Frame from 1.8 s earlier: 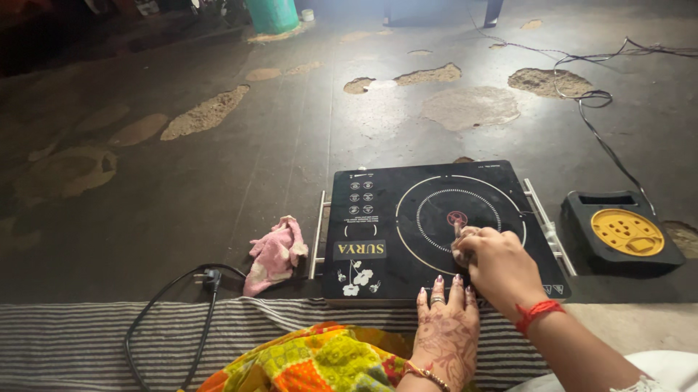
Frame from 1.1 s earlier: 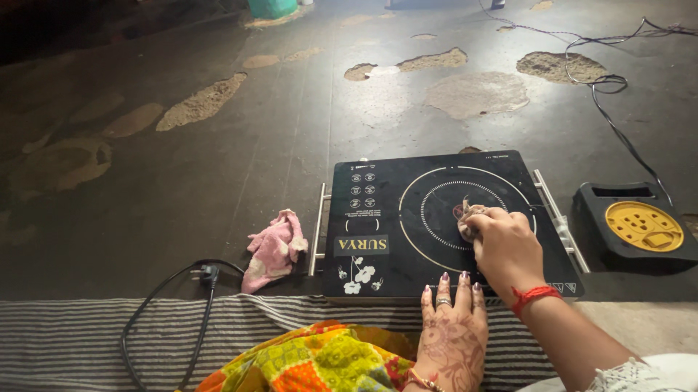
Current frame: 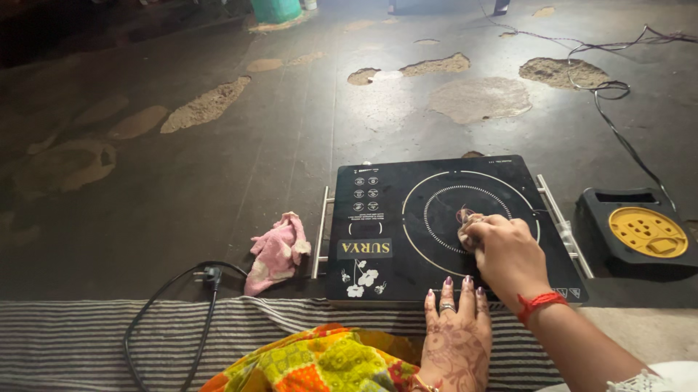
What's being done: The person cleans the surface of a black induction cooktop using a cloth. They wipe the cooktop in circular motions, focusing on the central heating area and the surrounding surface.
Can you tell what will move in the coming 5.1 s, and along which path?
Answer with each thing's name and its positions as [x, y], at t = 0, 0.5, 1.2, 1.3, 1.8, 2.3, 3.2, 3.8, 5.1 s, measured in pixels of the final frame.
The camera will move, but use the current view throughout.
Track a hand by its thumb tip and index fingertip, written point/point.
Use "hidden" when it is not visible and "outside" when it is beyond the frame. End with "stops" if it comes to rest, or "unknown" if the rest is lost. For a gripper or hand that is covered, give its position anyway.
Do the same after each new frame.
small brownish cleaning cloth: [468, 230] [467, 234] [464, 236] [465, 231] [464, 244] [463, 238] [463, 250] [466, 227] [459, 228]
left hand: [481, 326]/[477, 287] [479, 329]/[474, 287] [480, 331]/[475, 290] [479, 331]/[474, 290] [471, 347]/[471, 289] [473, 346]/[471, 289] [469, 350]/[469, 289] [474, 347]/[473, 290] [470, 350]/[469, 289]
right hand: [476, 244]/[467, 232] [475, 250]/[463, 242] [469, 249]/[460, 240] [470, 246]/[462, 236] [472, 258]/[459, 251] [471, 251]/[460, 243] [471, 263]/[457, 255] [475, 239]/[467, 228] [467, 239]/[458, 235]

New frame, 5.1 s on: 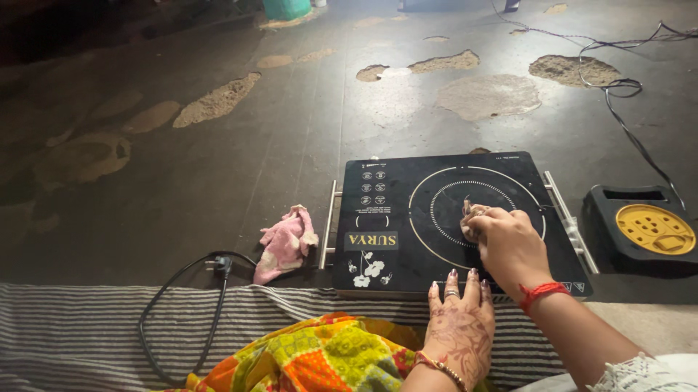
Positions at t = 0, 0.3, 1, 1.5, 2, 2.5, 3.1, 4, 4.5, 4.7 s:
small brownish cleaning cloth: [471, 221] [462, 242] [454, 229] [454, 235] [457, 245] [453, 227] [442, 253] [429, 239] [434, 250] [433, 256]
left hand: [480, 342]/[480, 282] [478, 345]/[481, 288] [485, 323]/[482, 285] [484, 330]/[481, 292] [481, 348]/[482, 292] [484, 322]/[479, 288] [454, 344]/[451, 294] [458, 323]/[455, 291] [457, 334]/[456, 295] [456, 337]/[455, 295]
right hand: [479, 232]/[469, 228] [467, 255]/[456, 249] [464, 241]/[450, 232] [462, 248]/[452, 242] [470, 257]/[454, 250] [463, 240]/[449, 232] [454, 266]/[438, 258] [441, 249]/[429, 240] [443, 265]/[433, 256] [444, 269]/[432, 261]

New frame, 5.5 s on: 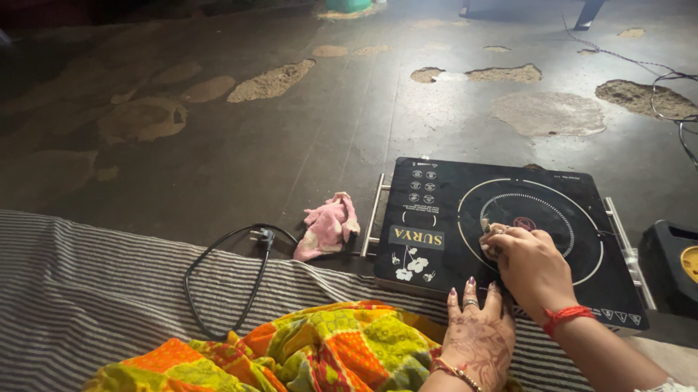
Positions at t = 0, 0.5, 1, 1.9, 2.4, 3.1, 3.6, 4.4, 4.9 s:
small brownish cleaning cloth: [491, 240] [494, 255] [489, 240] [497, 260] [496, 242] [500, 253] [494, 247] [496, 238] [497, 257]
left hand: [504, 331]/[502, 297] [498, 349]/[503, 301] [503, 334]/[502, 297] [494, 354]/[501, 308] [498, 342]/[501, 295] [497, 347]/[500, 298] [503, 335]/[501, 303] [504, 328]/[502, 296] [502, 341]/[500, 304]
right hand: [500, 252]/[489, 244] [507, 273]/[490, 263] [499, 250]/[486, 244] [509, 275]/[492, 265] [500, 252]/[493, 245] [512, 268]/[496, 258] [505, 258]/[491, 249] [503, 250]/[492, 241] [504, 271]/[494, 261]

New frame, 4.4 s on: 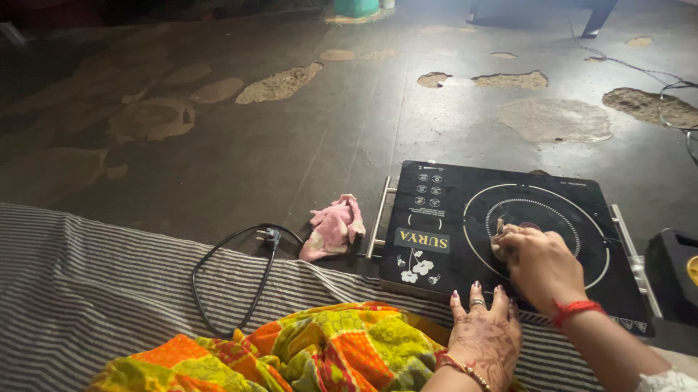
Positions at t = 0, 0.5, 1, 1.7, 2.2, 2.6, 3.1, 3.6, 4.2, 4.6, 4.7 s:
small brownish cleaning cloth: [502, 240] [503, 258] [503, 236] [509, 257] [505, 246] [510, 233] [510, 262] [509, 243] [510, 251] [510, 258] [510, 258]
left hand: [508, 329]/[506, 298] [506, 342]/[505, 305] [507, 336]/[507, 297] [503, 340]/[509, 303] [506, 330]/[509, 301] [507, 324]/[507, 300] [504, 344]/[508, 302] [507, 327]/[507, 298] [503, 335]/[507, 299] stops
right hand: [508, 252]/[497, 243] [509, 272]/[499, 262] [508, 244]/[498, 236] [514, 273]/[505, 264] [510, 257]/[500, 250] [509, 245]/[505, 236] [520, 279]/[504, 270] [510, 255]/[505, 246] [514, 264]/[504, 254] [516, 273]/[507, 261] [516, 272]/[507, 262]

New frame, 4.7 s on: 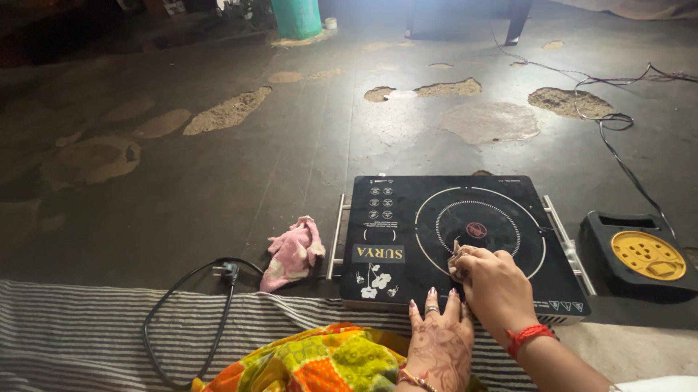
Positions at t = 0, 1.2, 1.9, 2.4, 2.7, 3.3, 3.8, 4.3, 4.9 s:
small brownish cleaning cloth: [457, 261] [462, 262] [477, 225] [464, 257] [460, 257] [467, 235] [464, 260] [467, 239] [466, 256]
right hand: [463, 274]/[455, 266] [469, 274]/[459, 265] [479, 239]/[475, 227] [472, 272]/[459, 263] [467, 269]/[457, 262] [472, 251]/[465, 237] [474, 275]/[463, 264] [472, 251]/[462, 241] [475, 270]/[461, 259]

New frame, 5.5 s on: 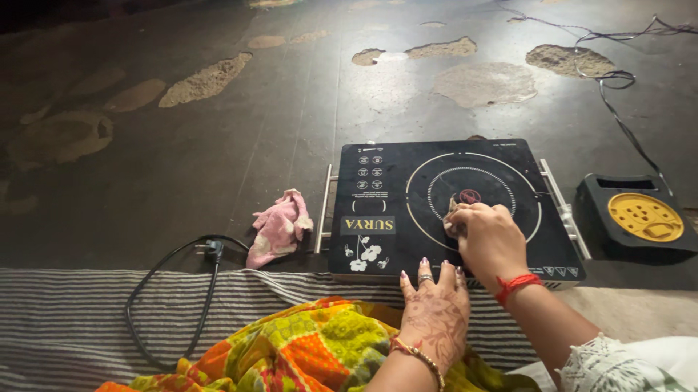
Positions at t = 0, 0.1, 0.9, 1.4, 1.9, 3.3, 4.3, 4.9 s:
small brownish cleaning cloth: [453, 219] [451, 214] [455, 233] [454, 214] [454, 219] [448, 229] [456, 217] [456, 215]
right hand: [459, 229]/[448, 223] [456, 223]/[447, 217] [465, 244]/[451, 235] [458, 225]/[453, 215] [460, 230]/[451, 221] [457, 241]/[447, 235] [464, 231]/[455, 221] [460, 226]/[455, 215]

